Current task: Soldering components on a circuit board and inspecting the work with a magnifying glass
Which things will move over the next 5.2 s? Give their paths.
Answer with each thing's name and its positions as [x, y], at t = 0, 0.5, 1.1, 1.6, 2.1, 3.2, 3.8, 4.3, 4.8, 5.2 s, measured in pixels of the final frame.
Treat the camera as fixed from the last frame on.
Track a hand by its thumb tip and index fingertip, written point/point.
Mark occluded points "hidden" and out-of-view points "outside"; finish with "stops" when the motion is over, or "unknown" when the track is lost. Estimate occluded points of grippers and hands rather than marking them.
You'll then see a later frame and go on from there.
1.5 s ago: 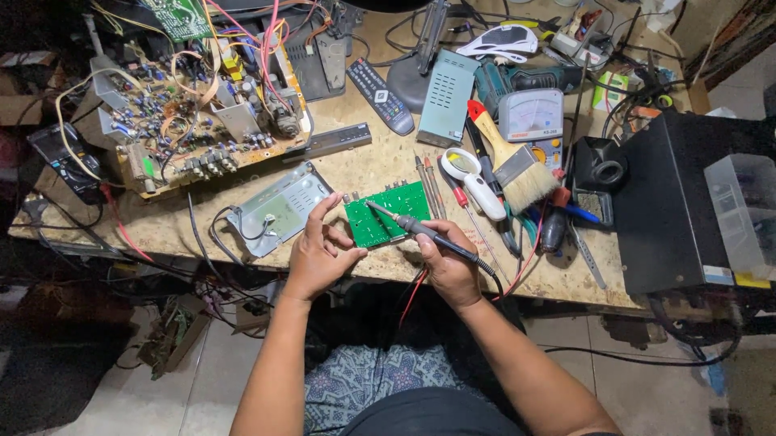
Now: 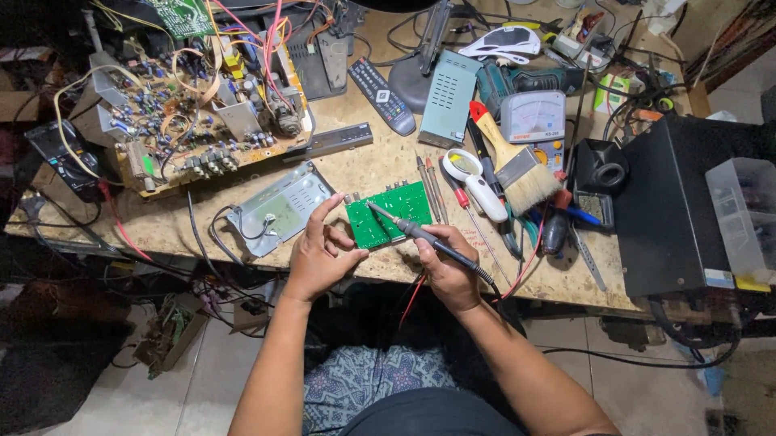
soldering iron: [421, 234] [421, 233] [421, 233] [421, 232] [421, 232] [524, 251] [636, 223] [619, 181] stops
right hand: [421, 241]/[426, 229] [421, 240]/[427, 228] [421, 241]/[426, 229] [422, 240]/[426, 228] [421, 238]/[426, 227] [522, 266]/[522, 247] [635, 225]/[637, 222] [608, 197]/[632, 184] [564, 254]/[610, 233] [436, 230]/[437, 218]

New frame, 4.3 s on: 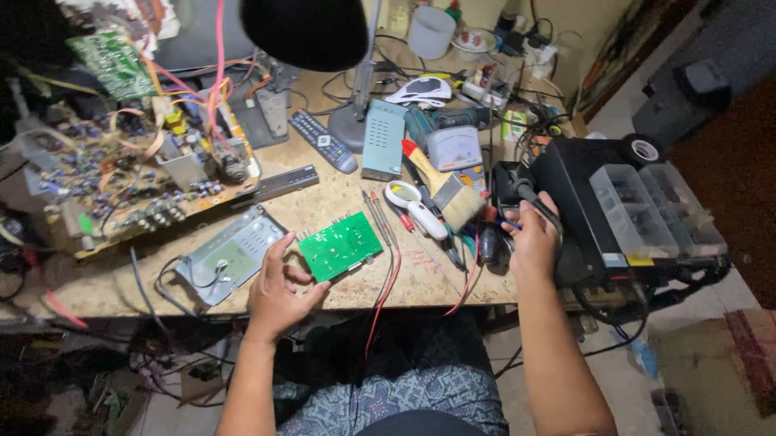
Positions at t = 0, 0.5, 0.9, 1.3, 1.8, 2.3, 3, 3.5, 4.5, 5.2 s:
small green circuit board: [339, 247] [333, 248] [337, 245] [341, 226] stops
left hand: [327, 285]/[293, 237] [324, 285]/[288, 235] [314, 272]/[291, 243] [299, 236]/[301, 246] [307, 253]/[301, 242] [319, 268]/[303, 245] stops
right hand: [523, 208]/[540, 196] [495, 258]/[527, 235] [384, 253]/[384, 242] [385, 208]/[383, 202] [373, 213]/[372, 198] [380, 213]/[375, 198] [386, 212]/[379, 197] [379, 217]/[376, 201] stops

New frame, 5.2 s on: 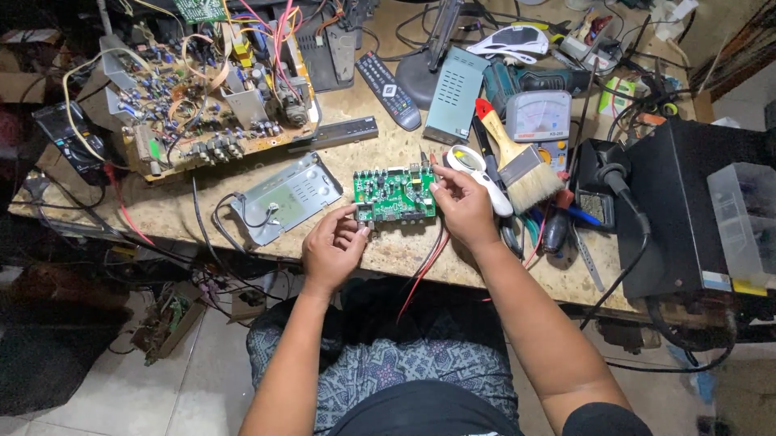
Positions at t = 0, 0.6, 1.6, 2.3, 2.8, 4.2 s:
small green circuit board: [394, 195] [386, 204] [390, 211] [391, 205] [391, 205] [392, 197]
white magnifying glass: [479, 177] [479, 177] [451, 128] [423, 189] [432, 197] [429, 145]
left hand: [364, 230]/[352, 208] [341, 222]/[342, 197] [367, 240]/[356, 205] [372, 236]/[362, 206] [370, 235]/[362, 206] [374, 232]/[343, 194]
right hand: [432, 187]/[434, 168] [432, 205]/[430, 197] [462, 154]/[472, 120] [439, 192]/[420, 177] [451, 195]/[428, 185] [443, 162]/[436, 133]

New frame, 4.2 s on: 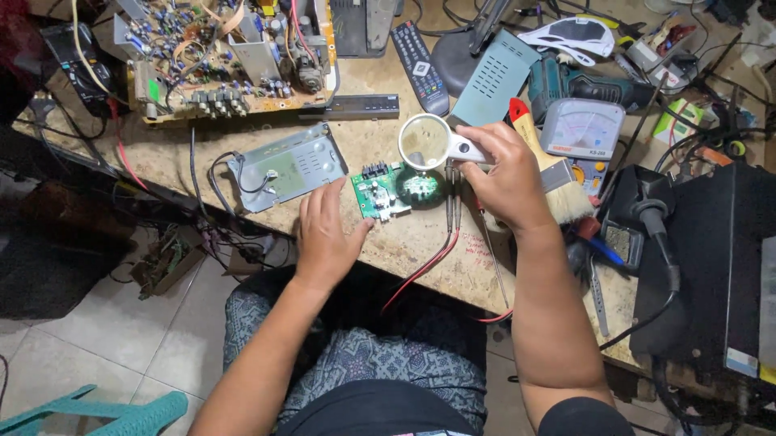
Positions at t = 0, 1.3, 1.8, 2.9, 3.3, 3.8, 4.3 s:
small green circuit board: [396, 191] [391, 181] [390, 183] [389, 193] [389, 187] [389, 182] [384, 180]
white magnifying glass: [445, 144] [417, 188] [421, 196] [411, 212] [408, 214] [408, 208] [407, 199]
left hand: [371, 225]/[344, 178] [370, 182]/[369, 178] [370, 181]/[369, 176] [377, 238]/[369, 171] [370, 219]/[354, 157] [366, 216]/[354, 168] [359, 211]/[345, 163]
right hand: [460, 164]/[459, 130] [441, 194]/[423, 172] [441, 199]/[429, 178] [430, 215]/[414, 192] [426, 218]/[413, 195] [432, 210]/[413, 190] [424, 203]/[411, 182]

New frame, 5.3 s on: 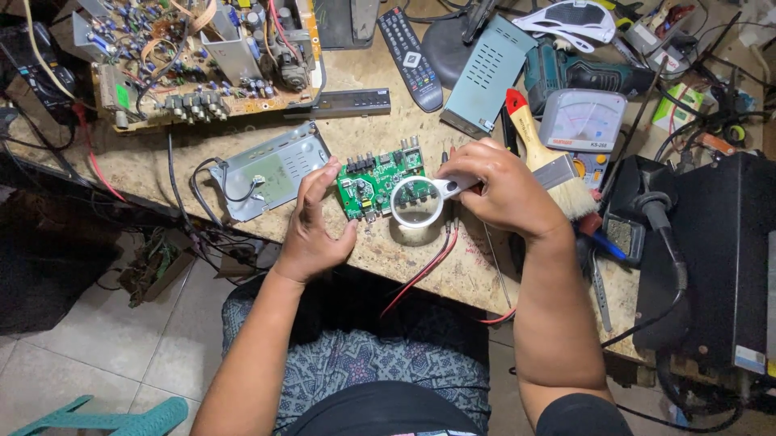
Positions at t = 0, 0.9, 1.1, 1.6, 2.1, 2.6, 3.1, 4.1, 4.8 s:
white magnifying glass: [435, 194] [431, 191] [431, 190] [425, 194] [429, 191] [428, 181] [385, 214] [389, 189] [411, 171]
right hand: [460, 195]/[438, 176] [457, 190]/[436, 172] [460, 191]/[435, 172] [454, 193]/[430, 176] [456, 191]/[435, 173] [452, 184]/[437, 164] [405, 215]/[389, 198] [406, 190]/[395, 176] [435, 176]/[423, 157]

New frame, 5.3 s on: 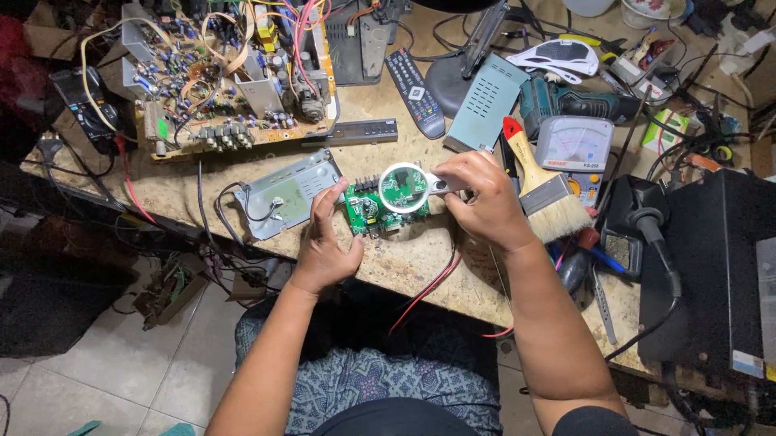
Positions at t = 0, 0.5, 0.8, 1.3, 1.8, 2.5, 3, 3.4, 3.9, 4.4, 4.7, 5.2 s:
white magnifying glass: [423, 185] [426, 186] [426, 186] [431, 189] [432, 191] [427, 196] [423, 203] [420, 209] [419, 211] [415, 217] [408, 222] [397, 224]
right hand: [446, 192]/[435, 174] [448, 190]/[439, 172] [448, 190]/[438, 171] [452, 190]/[440, 174] [454, 191]/[442, 175] [451, 199]/[436, 181] [445, 203]/[430, 187] [442, 210]/[427, 194] [441, 212]/[425, 195] [436, 217]/[420, 202] [429, 221]/[412, 205] [416, 225]/[404, 208]

